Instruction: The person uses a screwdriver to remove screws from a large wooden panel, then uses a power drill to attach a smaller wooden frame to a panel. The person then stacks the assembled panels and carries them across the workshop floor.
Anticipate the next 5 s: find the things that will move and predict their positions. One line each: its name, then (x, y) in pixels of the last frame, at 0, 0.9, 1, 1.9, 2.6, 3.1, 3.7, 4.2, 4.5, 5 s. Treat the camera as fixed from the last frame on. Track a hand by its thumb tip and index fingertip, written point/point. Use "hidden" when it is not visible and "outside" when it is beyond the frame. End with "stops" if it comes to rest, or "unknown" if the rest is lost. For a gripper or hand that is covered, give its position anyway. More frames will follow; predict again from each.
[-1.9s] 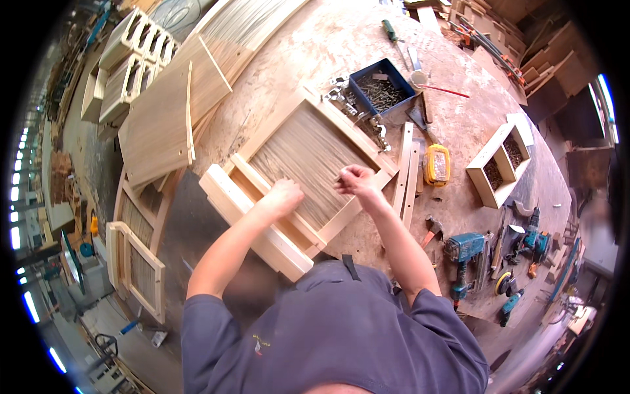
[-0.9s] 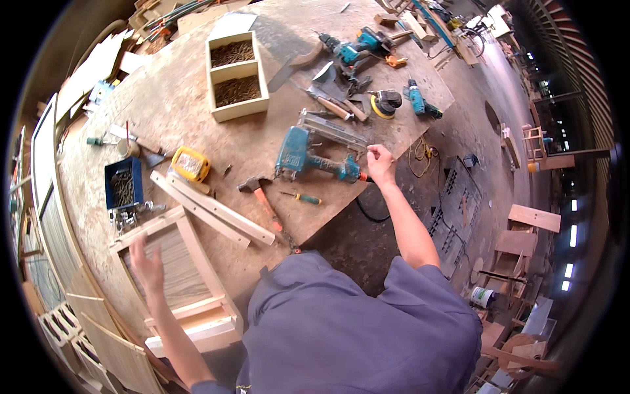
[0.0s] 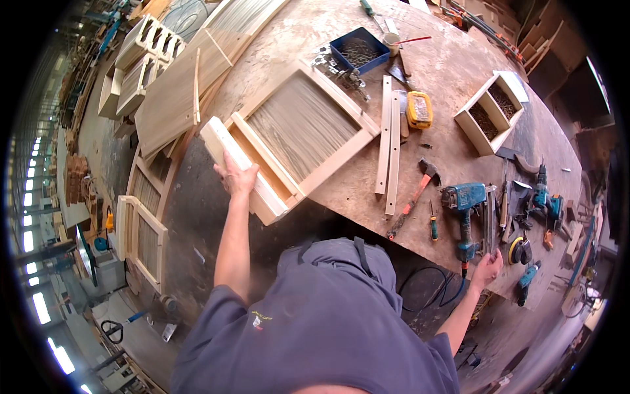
wooden framed panel with thick rail: (290, 136) (282, 125) (300, 121) (287, 129) (281, 134) stops
teal cordless drill: (527, 281) (529, 274) (528, 281) (531, 290) (420, 134) (405, 119) (398, 118) (376, 119) (389, 109) (389, 116)
left hand: (254, 166)/(222, 149) (246, 114)/(238, 93) (266, 105)/(258, 88) (308, 188)/(314, 161) (364, 141)/(360, 132) (363, 140)/(361, 136) (361, 138)/(360, 133) (369, 140)/(368, 135) (369, 138)/(369, 134) (354, 132)/(357, 133)
right hand: (489, 255)/(498, 250) (519, 294)/(525, 292) (519, 291)/(529, 286) (524, 293)/(529, 295) (412, 157)/(411, 145) (401, 141)/(395, 129) (391, 134)/(390, 127) (381, 124)/(357, 102) (391, 123)/(374, 106) (389, 136)/(371, 104)

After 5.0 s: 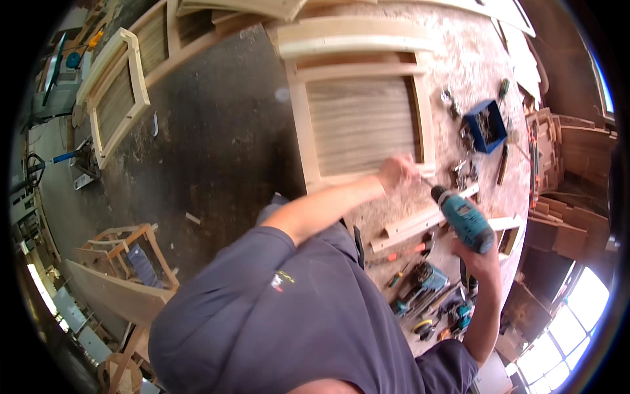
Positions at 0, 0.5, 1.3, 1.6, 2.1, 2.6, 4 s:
teal cordless drill: (466, 223) (397, 241) (399, 219) (395, 219) (398, 220) (141, 101) (92, 106)
left hand: (413, 173)/(414, 176) (334, 196)/(338, 184) (351, 193)/(345, 193) (353, 193)/(349, 191) (321, 167)/(321, 167) (138, 124)/(132, 125) (142, 112)/(138, 112)
right hand: (457, 242)/(466, 203) (387, 261)/(395, 222) (396, 245)/(402, 219) (392, 243)/(395, 230) (385, 248)/(388, 227) (146, 132)/(146, 111) (92, 111)/(91, 106)

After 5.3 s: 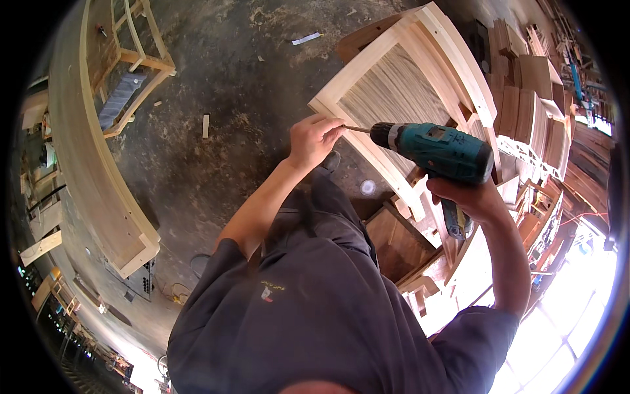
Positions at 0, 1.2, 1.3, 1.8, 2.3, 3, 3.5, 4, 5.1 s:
teal cordless drill: (440, 155) (388, 141) (384, 137) (387, 174) (385, 337) (342, 353) (363, 343) (389, 329) (391, 330)
left hand: (344, 129)/(342, 122) (335, 128)/(337, 123) (337, 127)/(339, 121) (320, 119)/(324, 114) (372, 211)/(372, 214) (388, 312)/(389, 310) (421, 324)/(431, 328) (428, 307)/(446, 305) (428, 307)/(446, 305)
right hand: (432, 183)/(428, 159) (402, 165)/(382, 123) (400, 163)/(380, 122) (383, 212)/(393, 160) (378, 332)/(387, 326) (343, 352)/(345, 347) (365, 343)/(368, 335) (391, 330)/(395, 322) (393, 330)/(395, 324)

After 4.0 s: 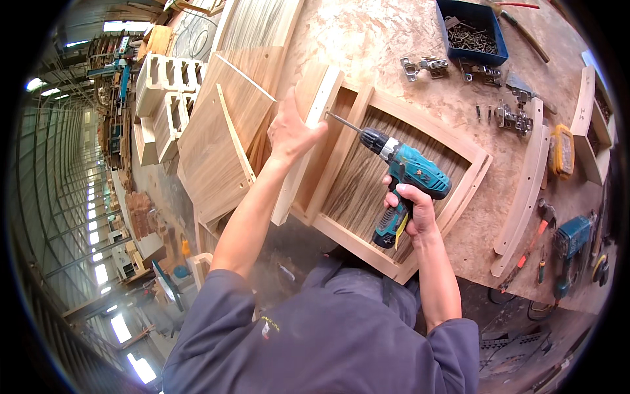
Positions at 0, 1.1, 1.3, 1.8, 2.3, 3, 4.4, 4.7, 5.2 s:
wooden framed panel with thick rail: (374, 177) (373, 174) (374, 174) (377, 181) (377, 181) (365, 198) (358, 214) (358, 209) (358, 207)
teal cordless drill: (413, 174) (416, 163) (418, 166) (432, 192) (374, 244) (362, 244) (366, 252) stops
left hand: (320, 122)/(288, 87) (320, 123)/(289, 88) (320, 123)/(292, 86) (338, 120)/(342, 118) (257, 169)/(258, 165) (276, 174)/(272, 161) (289, 200)/(285, 190) (293, 196)/(286, 187) (294, 194)/(281, 186)
right hand: (401, 186)/(393, 169) (401, 178)/(397, 168) (403, 181)/(398, 169) (421, 210)/(414, 187) (363, 259)/(356, 244) (352, 252)/(347, 244) (354, 261)/(351, 248) stops

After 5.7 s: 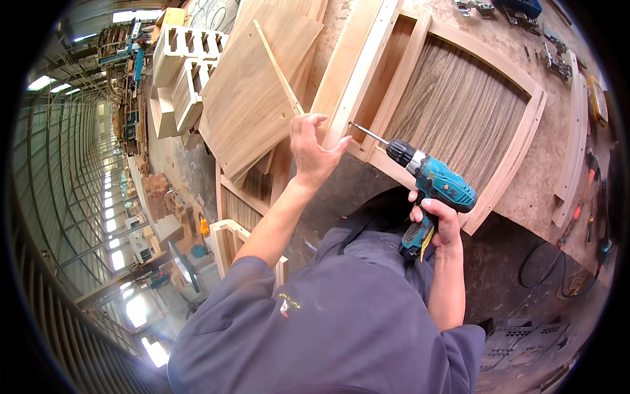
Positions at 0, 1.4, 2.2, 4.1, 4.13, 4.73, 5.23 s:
wooden framed panel with thick rail: (443, 108) (443, 108) (424, 121) (408, 57) (411, 53) (404, 36) (411, 61)
teal cordless drill: (440, 185) (587, 191) (597, 178) stops
orange-handled claw hammer: (584, 195) hidden hidden (591, 226) (590, 216) hidden (569, 132)
left hand: (344, 137)/(326, 120) (531, 182)/(536, 167) (333, 133)/(346, 137) outside outside outside outside
right hand: (427, 202)/(419, 183) (583, 212)/(599, 181) (489, 194)/(494, 199) (594, 225)/(583, 230) (595, 226)/(583, 233) unknown

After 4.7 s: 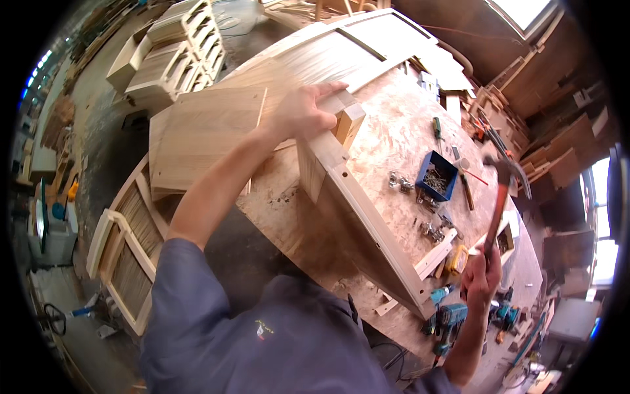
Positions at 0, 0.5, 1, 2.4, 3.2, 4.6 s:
wooden framed panel with thick rail: (352, 207) (352, 214) (334, 207) (351, 198) stops
orange-handled claw hammer: (497, 212) (419, 271) (412, 272) hidden (468, 276) (526, 253)
wooden-handled chisel: (478, 316) (478, 316) (478, 316) (363, 46) (405, 57) (430, 57)
left hand: (325, 120)/(340, 86) (313, 106)/(339, 91) (292, 93)/(316, 77) outside (350, 1)/(374, 36) (369, 13)/(387, 29)
right hand: (479, 253)/(477, 251) (412, 293)/(415, 297) (427, 288)/(430, 288) (427, 268)/(436, 257) (462, 280)/(463, 284) (523, 262)/(532, 241)

